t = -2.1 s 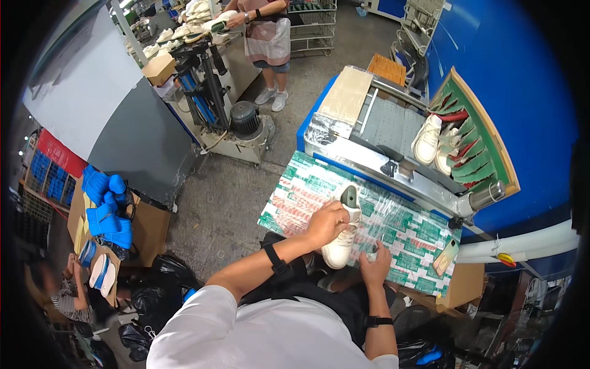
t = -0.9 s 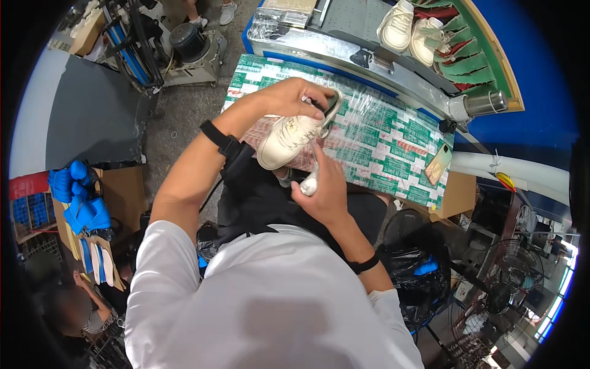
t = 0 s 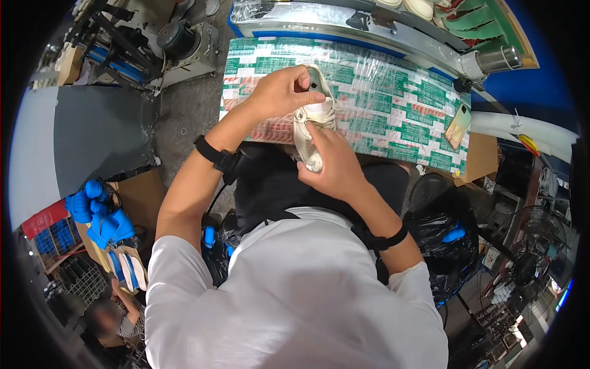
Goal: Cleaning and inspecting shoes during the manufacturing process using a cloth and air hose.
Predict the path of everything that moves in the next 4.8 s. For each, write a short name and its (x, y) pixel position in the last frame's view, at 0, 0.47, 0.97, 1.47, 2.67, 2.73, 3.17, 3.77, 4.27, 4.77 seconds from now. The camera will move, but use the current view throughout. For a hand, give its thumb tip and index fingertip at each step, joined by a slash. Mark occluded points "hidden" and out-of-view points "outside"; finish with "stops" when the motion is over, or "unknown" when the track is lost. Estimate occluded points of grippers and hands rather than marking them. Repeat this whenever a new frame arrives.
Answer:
white lace-up sneaker: (315, 115) (317, 121) (314, 123) (317, 122) (317, 127) (317, 125) (317, 125) (318, 122) (314, 124) (279, 103)
lace hook tool with white wrapped handle: (313, 161) (279, 190) (341, 163) (350, 160) (350, 176) (350, 175) (357, 201) (311, 172) (347, 152) (351, 124)
left hand: (321, 98)/(300, 89) (318, 106)/(300, 89) (316, 108)/(292, 98) (308, 110)/(297, 107) (320, 114)/(313, 104) (320, 113)/(313, 104) (321, 112)/(315, 105) (323, 114)/(314, 106) (294, 112)/(288, 104) (279, 98)/(267, 92)
right hand: (301, 166)/(312, 124) (274, 200)/(267, 162) (332, 163)/(342, 123) (342, 165)/(352, 127) (337, 177)/(346, 139) (338, 177)/(348, 137) (344, 202)/(353, 161) (301, 178)/(316, 138) (334, 153)/(346, 128) (343, 128)/(350, 103)

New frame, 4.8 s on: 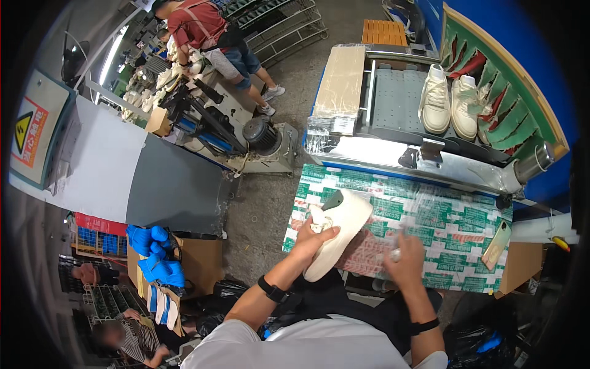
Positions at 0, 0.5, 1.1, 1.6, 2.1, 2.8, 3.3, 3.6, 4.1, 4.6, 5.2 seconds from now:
white lace-up sneaker: (337, 231) (351, 80) (350, 88) (350, 88) (350, 88) (350, 88) (350, 88) (350, 88) hidden hidden hidden
white lace-up sneaker: (435, 100) (435, 100) (435, 100) (433, 92) (408, 164) (373, 234) (373, 238) (364, 235) (369, 247) stops
lace hook tool with white wrapped handle: (395, 254) (414, 249) (408, 251) (407, 252) (413, 246) (393, 251) (392, 259) (378, 258) (449, 240) (371, 286) (361, 292)
left hand: (337, 227)/(329, 217) (350, 98)/(339, 69) (438, 105)/(410, 90) (438, 90)/(431, 90) (404, 177)/(391, 151) (367, 242)/(357, 243) (367, 242)/(361, 247) (375, 243)/(376, 250) (314, 195)/(320, 192) (371, 226)/(375, 197) (372, 226)/(376, 200)
right hand: (389, 256)/(398, 234) (411, 244)/(420, 231) (405, 247)/(415, 233) (405, 249)/(414, 235) (409, 244)/(418, 230) (382, 251)/(394, 235) (379, 260)/(394, 242) (369, 257)/(381, 238) (463, 225)/(455, 223) (363, 285)/(375, 250) (348, 292)/(357, 262)

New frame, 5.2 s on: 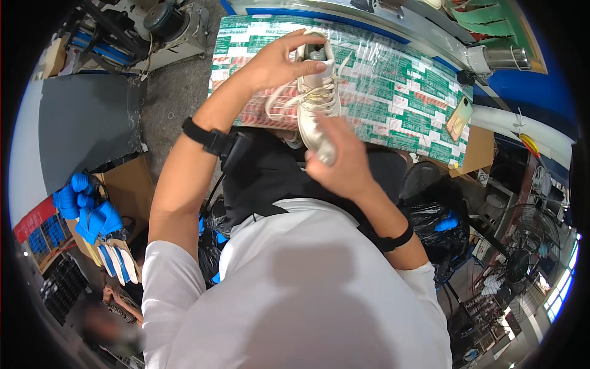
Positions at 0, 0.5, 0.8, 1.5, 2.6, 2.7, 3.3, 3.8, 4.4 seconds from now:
white lace-up sneaker: (318, 92) (314, 95) (319, 92) (316, 89) (318, 93) (321, 91) (272, 80) outside outside
lace hook tool with white wrapped handle: (325, 152) (377, 169) (344, 136) (325, 151) (322, 160) (324, 160) (370, 110) (360, 115) (357, 114)
left hand: (324, 68)/(324, 40) (313, 66)/(311, 40) (320, 67)/(317, 40) (321, 66)/(319, 38) (323, 69)/(321, 40) (316, 66)/(316, 39) (268, 68)/(252, 59) outside outside
right hand: (307, 154)/(312, 112) (362, 164)/(374, 123) (333, 138)/(347, 99) (316, 148)/(328, 103) (313, 162)/(322, 120) (314, 160)/(322, 118) (361, 108)/(375, 87) (354, 113)/(364, 95) (353, 111)/(361, 97)

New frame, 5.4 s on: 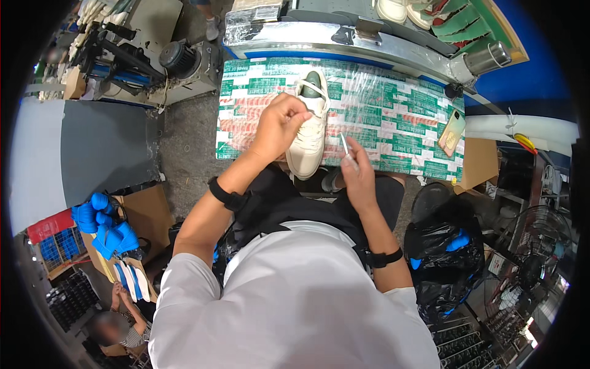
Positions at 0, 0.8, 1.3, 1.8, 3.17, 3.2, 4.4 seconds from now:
white lace-up sneaker: (308, 125) (306, 114) (309, 123) (308, 124) (306, 118) (308, 118) outside
lace hook tool with white wrapped handle: (348, 155) (286, 175) (269, 179) (336, 188) (298, 177) (301, 180) (357, 146)
left hand: (306, 112)/(302, 110) (314, 104)/(319, 78) (315, 103)/(318, 78) (317, 106)/(309, 97) (313, 104)/(298, 96) (311, 105)/(297, 98) outside
right hand: (341, 160)/(348, 140) (277, 172)/(287, 132) (263, 183)/(267, 148) (326, 183)/(334, 143) (291, 174)/(302, 137) (293, 179)/(305, 141) (350, 143)/(359, 123)

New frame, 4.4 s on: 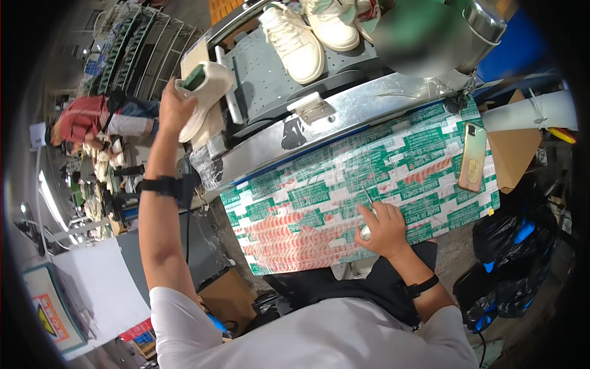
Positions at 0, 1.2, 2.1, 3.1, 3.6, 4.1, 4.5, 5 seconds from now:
white lace-up sneaker: (205, 97) (191, 135) hidden hidden hidden hidden hidden hidden
white lace-up sneaker: (293, 43) (304, 232) (308, 236) (308, 248) (311, 248) (309, 240) (308, 241) (303, 247)
lace hook tool with white wrapped handle: (366, 231) (371, 217) (312, 314) (348, 293) (337, 287) (314, 286) (311, 288) (312, 301)
left hand: (198, 103)/(187, 85) (316, 247)/(298, 235) (296, 222)/(288, 220) (297, 232)/(283, 238) (301, 230)/(289, 234) (308, 229)/(293, 227) (307, 228)/(291, 231) (294, 239)/(285, 241)
right hand: (360, 228)/(360, 206) (361, 217)/(364, 197) (304, 317)/(293, 290) (345, 289)/(339, 266) (332, 284)/(325, 261) (310, 283)/(301, 260) (308, 285)/(299, 264) (308, 299)/(303, 284)

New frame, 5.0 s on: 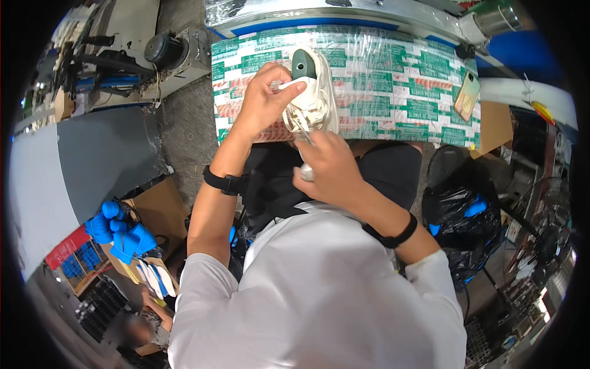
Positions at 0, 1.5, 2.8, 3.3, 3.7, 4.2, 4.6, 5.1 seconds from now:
white lace-up sneaker: (311, 101) (313, 110) outside outside outside outside hidden hidden
white lace-up sneaker: outside outside outside outside outside (302, 100) (301, 100) (295, 99)
lace hook tool with white wrapped handle: (307, 171) (341, 183) (372, 122) (368, 122) (369, 120) (377, 112) (319, 152) (296, 153)
left hand: (307, 88)/(292, 90) (314, 92)/(297, 81) outside outside outside (311, 122)/(284, 99) (253, 80)/(252, 79) (302, 81)/(295, 70)
right hand: (301, 170)/(302, 144) (327, 184)/(327, 169) (365, 117)/(371, 102) (363, 118)/(370, 105) (364, 115)/(371, 103) (367, 109)/(375, 94) (309, 151)/(311, 107) (286, 156)/(289, 116)

